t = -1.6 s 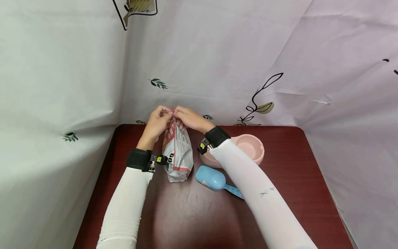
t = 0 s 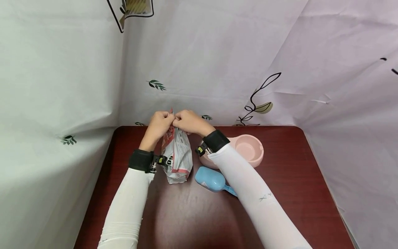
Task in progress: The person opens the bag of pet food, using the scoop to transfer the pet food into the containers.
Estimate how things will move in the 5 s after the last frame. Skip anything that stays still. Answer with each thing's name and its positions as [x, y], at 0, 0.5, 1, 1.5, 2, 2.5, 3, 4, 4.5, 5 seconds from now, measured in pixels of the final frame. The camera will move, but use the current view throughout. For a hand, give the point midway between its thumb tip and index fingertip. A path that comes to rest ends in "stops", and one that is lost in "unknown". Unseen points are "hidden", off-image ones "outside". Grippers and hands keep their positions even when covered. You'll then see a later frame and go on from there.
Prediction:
left hand: [172, 120] [172, 120] [173, 122] [173, 122] [170, 123] [169, 122] [173, 128] [172, 130] [169, 130] [167, 130]
right hand: [178, 123] [176, 123] [175, 126] [174, 129] [176, 130] [178, 129] [180, 128] [178, 136] [183, 135] [185, 133]

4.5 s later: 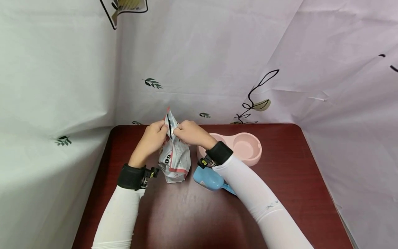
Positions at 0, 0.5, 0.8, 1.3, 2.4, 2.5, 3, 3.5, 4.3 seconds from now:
left hand: [166, 130] [164, 129] [165, 134] [164, 139] [155, 135] [154, 135] [150, 128] [155, 130] [177, 127]
right hand: [180, 135] [182, 132] [181, 134] [179, 141] [197, 139] [197, 140] [200, 145] [198, 150] [197, 145]

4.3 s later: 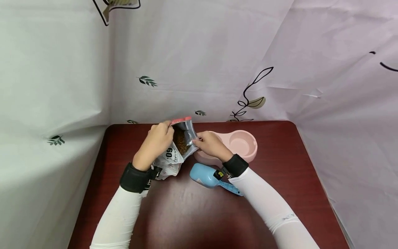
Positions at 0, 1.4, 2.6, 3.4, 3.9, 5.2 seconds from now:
white and red pet food bag: [172, 149] [183, 152] [172, 146] stops
blue plastic scoop: [210, 178] [210, 178] [210, 178] [206, 177] [202, 180] [222, 159]
left hand: [173, 125] [190, 133] [181, 128] [187, 136] [185, 131] [183, 130]
right hand: [193, 143] [203, 166] [187, 150] [219, 181] [218, 185] [236, 170]

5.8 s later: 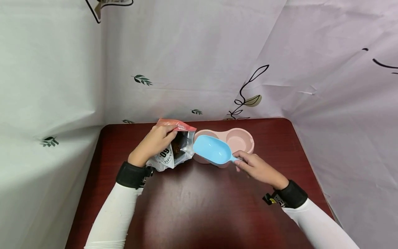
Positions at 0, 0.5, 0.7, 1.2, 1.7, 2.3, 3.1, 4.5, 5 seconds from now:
blue plastic scoop: [216, 151] [206, 151] [202, 149] [194, 148] [189, 146] [186, 146] hidden [187, 146] [188, 148]
left hand: [179, 129] [182, 130] [180, 131] [180, 130] [182, 133] [185, 139] [183, 142] [178, 139] [180, 134]
right hand: [235, 163] [223, 159] [218, 156] [208, 154] [200, 150] [191, 149] [186, 152] [194, 154] [200, 153]

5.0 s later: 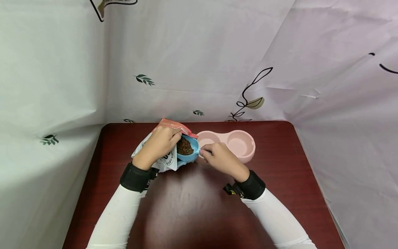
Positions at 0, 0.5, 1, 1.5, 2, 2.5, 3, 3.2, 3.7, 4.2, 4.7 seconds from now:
blue plastic scoop: [189, 149] [190, 149] [193, 148] [202, 146] [217, 147] [223, 148] [223, 148] [223, 148] [223, 147] [224, 144] [222, 141]
scoopful of brown kibble: [185, 147] [186, 147] [187, 146] [197, 144] [213, 144] [219, 146] [220, 146] [219, 147] [213, 145] [208, 146] [205, 147]
left hand: [182, 135] [182, 135] [173, 134] [167, 131] [170, 126] [164, 130] [163, 130] [169, 128] [171, 126] [164, 130] [165, 131]
right hand: [201, 155] [202, 155] [208, 156] [221, 155] [235, 154] [238, 154] [237, 152] [236, 151] [235, 148] [236, 145] [236, 143]

